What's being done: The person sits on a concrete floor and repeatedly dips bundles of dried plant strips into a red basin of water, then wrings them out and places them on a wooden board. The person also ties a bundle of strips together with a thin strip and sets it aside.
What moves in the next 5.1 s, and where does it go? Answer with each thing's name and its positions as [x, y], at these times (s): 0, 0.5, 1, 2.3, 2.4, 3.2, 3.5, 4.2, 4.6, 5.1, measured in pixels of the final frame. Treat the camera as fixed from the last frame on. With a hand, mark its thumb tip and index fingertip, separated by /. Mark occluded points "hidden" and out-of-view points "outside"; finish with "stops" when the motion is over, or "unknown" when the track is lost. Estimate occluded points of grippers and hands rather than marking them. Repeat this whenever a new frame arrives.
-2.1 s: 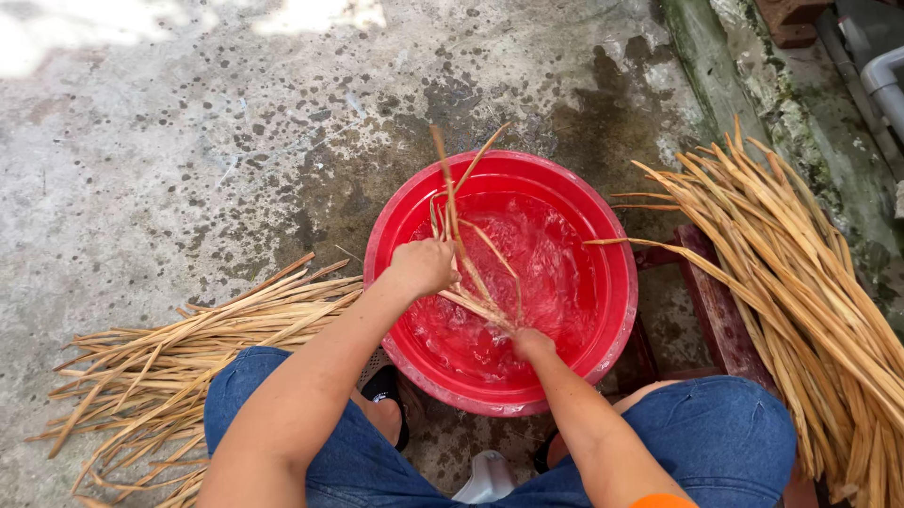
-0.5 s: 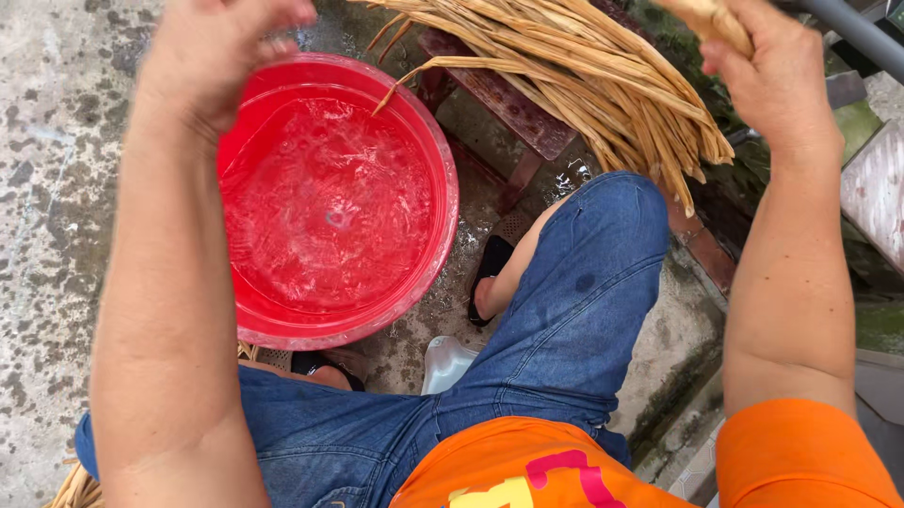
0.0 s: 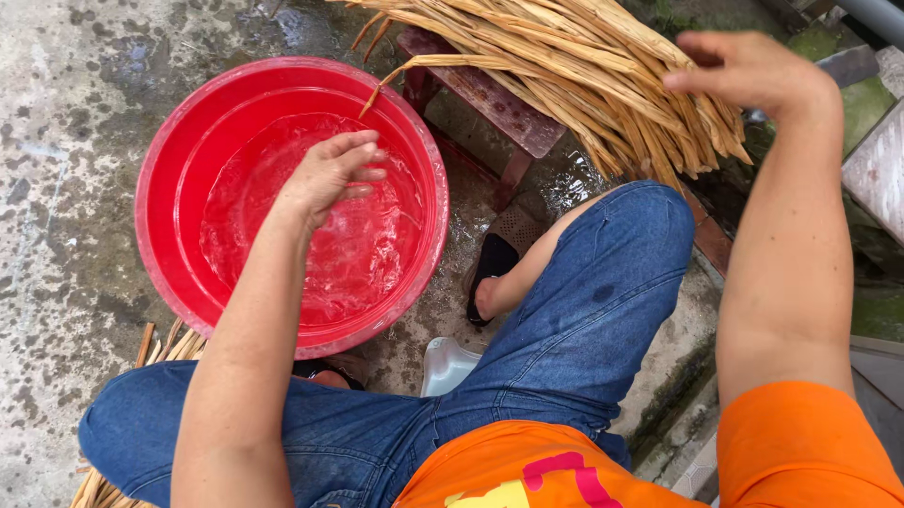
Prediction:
large bundle of dried plant strips: [586, 68] [542, 61] [520, 46] [555, 17] [545, 6] outside [465, 15] [473, 31] [481, 33] [489, 45]
left hand: [371, 145]/[376, 134] [525, 83]/[517, 102] [538, 52]/[539, 73] outside [567, 5]/outside [530, 7]/outside [473, 36]/[506, 17] [482, 14]/[490, 36] [501, 92]/outside [494, 78]/outside
right hand: [666, 84]/[678, 45] [585, 34]/[597, 10] [561, 54]/[573, 23] outside outside outside unknown

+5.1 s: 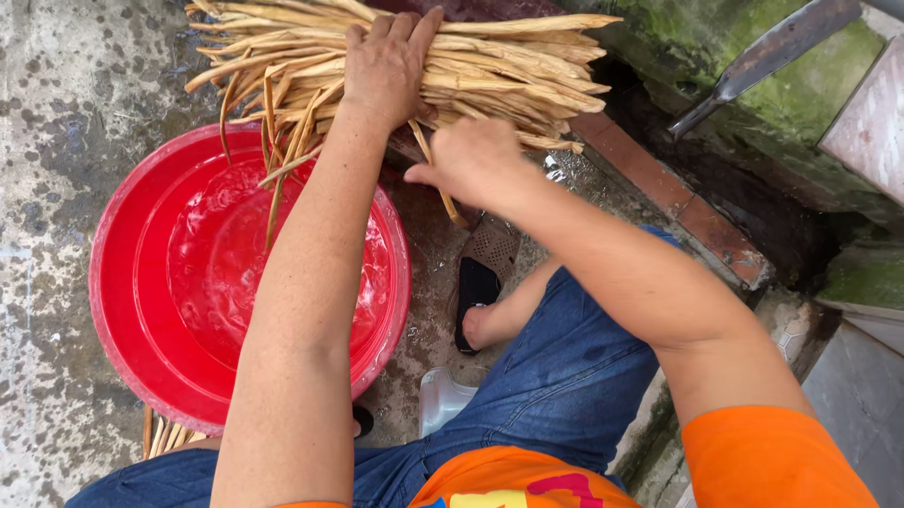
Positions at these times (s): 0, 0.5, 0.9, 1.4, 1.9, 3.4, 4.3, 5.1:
large bundle of dried plant strips: [417, 78] [415, 72] [412, 71] [408, 71] [409, 76] [423, 77] [438, 58] [431, 78]
single dried plant strip: [431, 167] [505, 181] outside [866, 8] [845, 8] [474, 121] [465, 50] [464, 82]
left hand: [427, 115]/[433, 3] [425, 126]/[435, 0] [422, 134]/outside [425, 131]/[434, 34] [432, 118]/[418, 53] [473, 101]/outside [454, 6]/outside [485, 81]/[461, 21]
right hand: [415, 177]/[453, 161] [502, 179]/[507, 175] [794, 25]/[746, 36] [875, 53]/[870, 17] [829, 22]/outside [493, 138]/[482, 122] [458, 2]/outside [441, 23]/[445, 17]

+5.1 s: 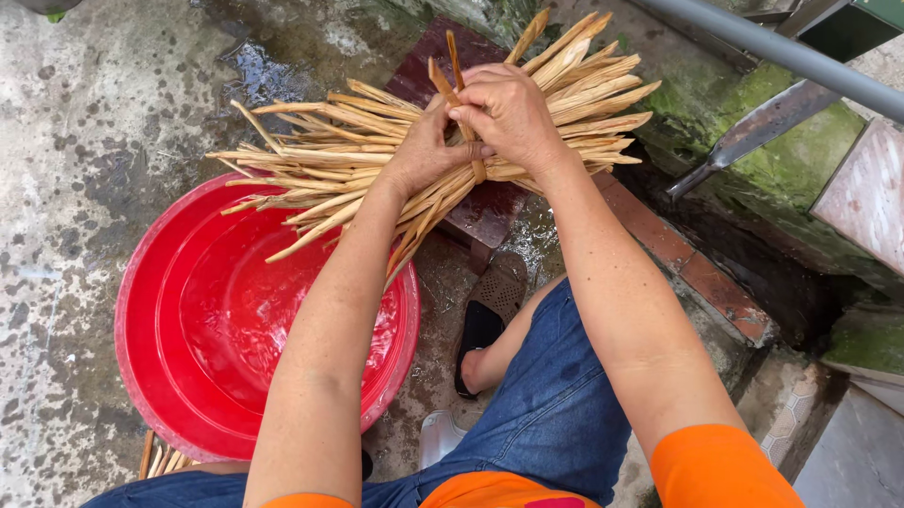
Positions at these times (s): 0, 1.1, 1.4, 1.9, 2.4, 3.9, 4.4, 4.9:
single dried plant strip: [473, 152] [466, 141] [454, 120] [469, 134] [471, 138] [465, 149] [457, 140] [468, 148]
left hand: [491, 153]/[473, 103] [474, 131]/[470, 129] [470, 128]/[471, 117] [478, 132]/[477, 123] [474, 136]/[475, 130] [457, 130]/[457, 122] [447, 137]/[451, 131] [465, 151]/[456, 140]
right hand: [455, 106]/[459, 102] [475, 84]/[474, 57] [445, 123]/[403, 89] [478, 114]/[488, 104] [472, 104]/[484, 105] [481, 140]/[486, 134] [470, 143]/[482, 130] [471, 145]/[475, 145]

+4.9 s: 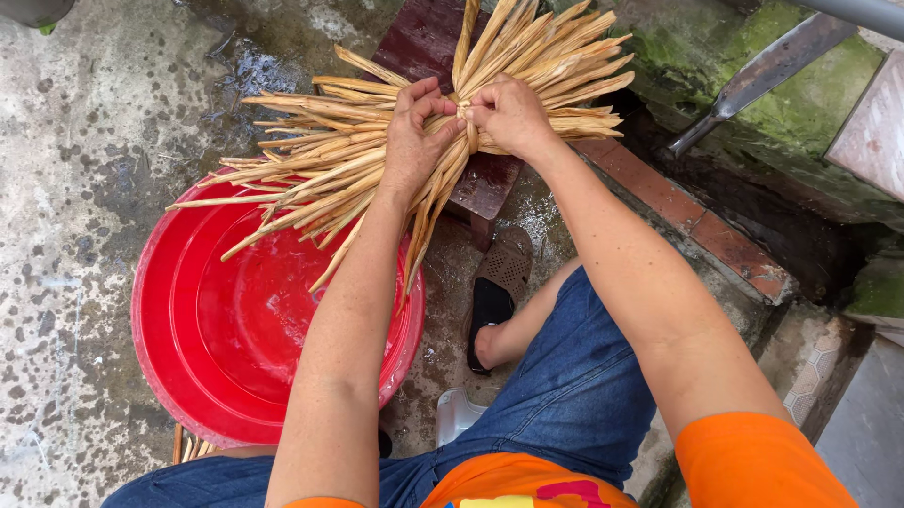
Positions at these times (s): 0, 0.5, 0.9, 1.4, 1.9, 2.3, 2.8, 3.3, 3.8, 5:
large bundle of dried plant strips: [431, 130] [432, 129] [431, 131] [450, 133] [388, 148] [297, 257] [235, 321] [265, 296] [245, 312] [267, 279]
single dried plant strip: [466, 120] [462, 119] [463, 127] [465, 145] [390, 218] [334, 320] [286, 378] [310, 353] [294, 370] [311, 348]
left hand: [464, 124]/[453, 113] [461, 124]/[452, 113] [454, 108]/[438, 100] [515, 97]/[448, 47] [398, 181]/[330, 33] [251, 262]/[188, 145] [231, 299]/[169, 231] [277, 294]/[183, 203] [306, 292]/[147, 214] [298, 284]/[139, 208]
right hand: [470, 117]/[474, 117] [468, 115]/[464, 97] [481, 131]/[492, 124] [497, 148]/[503, 123] [455, 145]/[438, 70] [362, 216]/[339, 63] [292, 250]/[249, 221] [289, 189]/[285, 179] [265, 296]/[232, 271] [248, 282]/[244, 203]

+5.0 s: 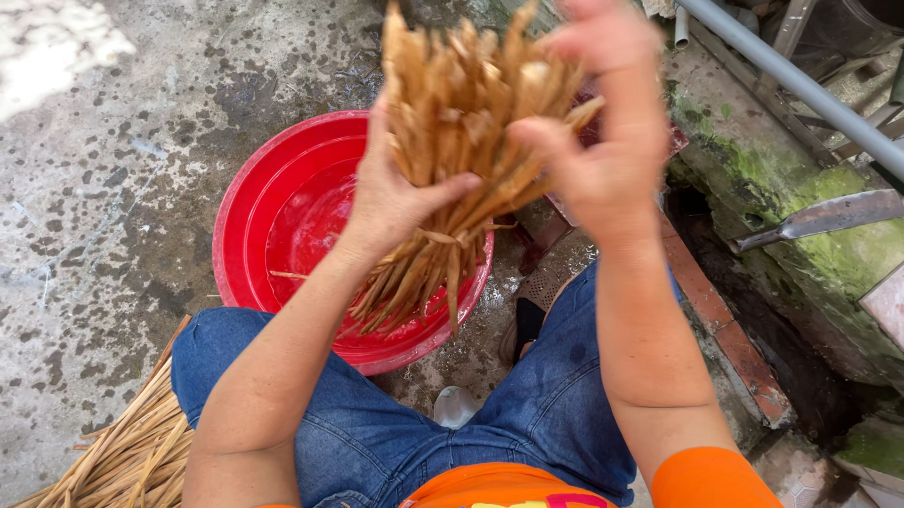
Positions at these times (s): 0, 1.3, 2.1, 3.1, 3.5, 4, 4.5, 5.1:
large bundle of dried plant strips: [452, 169] [443, 181] [431, 204] [439, 229] [431, 227] [447, 242] stops
single dried plant strip: [452, 240] [450, 257] hidden hidden [445, 260] [464, 266] [465, 268] [456, 265]
left hand: [476, 182]/[397, 76] [474, 231]/[425, 91] [470, 238]/[408, 89] [473, 227]/[463, 156] [465, 249]/[442, 110] [486, 227]/[471, 150] [491, 222]/[472, 157] [486, 240]/[472, 175]
right hand: [518, 130]/[555, 74] [440, 214]/[446, 92] [416, 248]/[410, 138] [414, 184]/[430, 170] [416, 172]/[416, 157] [434, 156]/[446, 187] [438, 142]/[450, 181] [419, 165]/[439, 201]

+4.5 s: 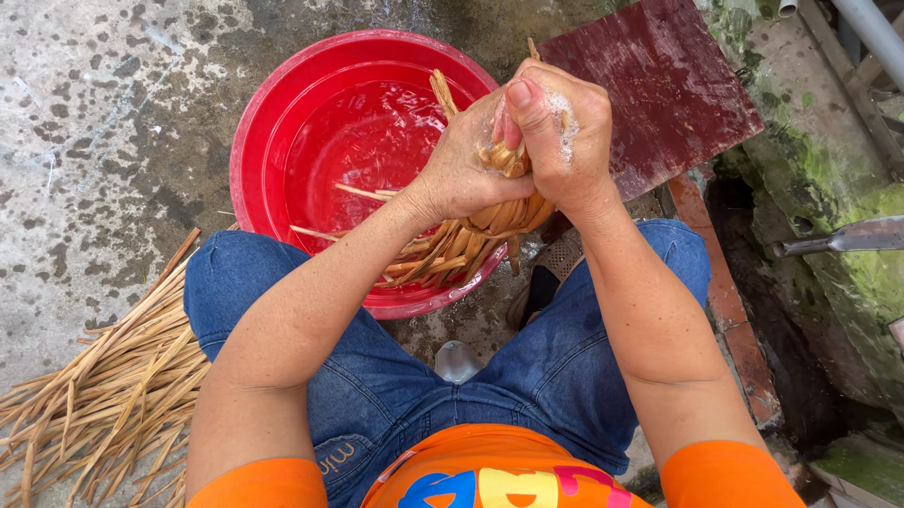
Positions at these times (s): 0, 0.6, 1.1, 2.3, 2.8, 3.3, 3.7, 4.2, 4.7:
large bundle of dried plant strips: [494, 205] [489, 205] [487, 209] hidden hidden [493, 152] [499, 158] [482, 169] [500, 179]
single dried plant strip: [508, 233] [500, 229] [498, 228] hidden hidden [493, 155] [498, 161] [455, 175] [469, 182]
single dried plant strip: hidden hidden hidden hidden hidden hidden [96, 138] [479, 83] [523, 156]
left hand: [542, 186]/[535, 108] [534, 205]/[531, 129] [535, 196]/[526, 124] unknown
right hand: [517, 83]/[515, 133] [491, 108]/[499, 155] [495, 91]/[503, 144] unknown

